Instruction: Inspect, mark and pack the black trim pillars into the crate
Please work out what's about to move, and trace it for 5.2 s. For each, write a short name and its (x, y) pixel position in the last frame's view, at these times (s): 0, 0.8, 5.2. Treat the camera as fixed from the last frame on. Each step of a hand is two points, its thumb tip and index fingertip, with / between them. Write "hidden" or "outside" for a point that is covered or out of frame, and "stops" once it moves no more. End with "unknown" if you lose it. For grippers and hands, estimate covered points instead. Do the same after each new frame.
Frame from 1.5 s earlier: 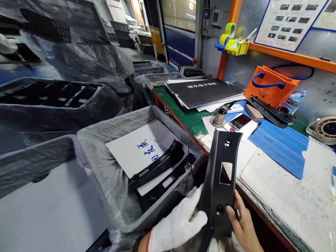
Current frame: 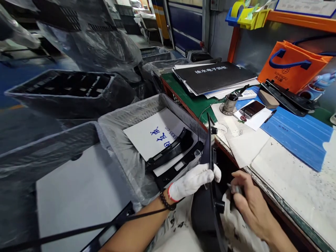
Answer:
black plastic trim pillar: (209, 189) (212, 195) (193, 166)
small metal trimming knife: (235, 189) (231, 178) hidden
left hand: (217, 176)/(220, 183) (227, 198)/(226, 202) (180, 150)/(185, 156)
right hand: (235, 193)/(230, 179) (235, 178)/(241, 189) (239, 165)/(237, 165)

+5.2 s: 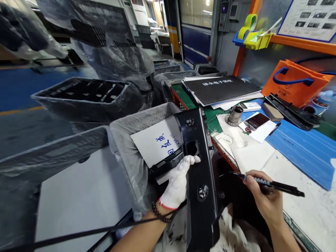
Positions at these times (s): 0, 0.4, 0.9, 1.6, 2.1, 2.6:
black plastic trim pillar: (200, 175) (208, 182) (210, 186) (214, 187) (214, 187) (193, 166)
black marker pen: (269, 184) (276, 168) (277, 180) (253, 201) (254, 199) (265, 154)
left hand: (188, 158)/(192, 164) (198, 173)/(204, 181) (203, 172)/(210, 182) (211, 173)/(215, 182) (209, 172)/(214, 181) (186, 160)/(189, 156)
right hand: (246, 176)/(244, 176) (254, 157)/(251, 158) (253, 168)/(251, 163) (227, 188)/(227, 194) (227, 186)/(228, 192) (241, 147)/(243, 147)

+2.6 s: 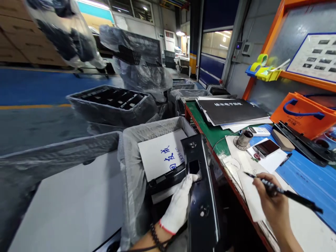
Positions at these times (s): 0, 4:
black plastic trim pillar: (201, 190) outside
left hand: (194, 183)/(197, 178) (127, 176)/(119, 168)
right hand: (255, 178)/(256, 178) (242, 175)/(238, 171)

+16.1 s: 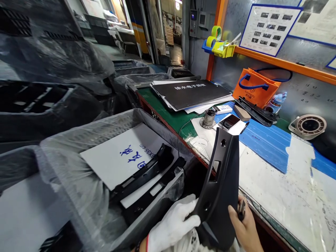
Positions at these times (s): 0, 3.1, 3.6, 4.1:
black plastic trim pillar: (220, 183) hidden hidden (213, 169)

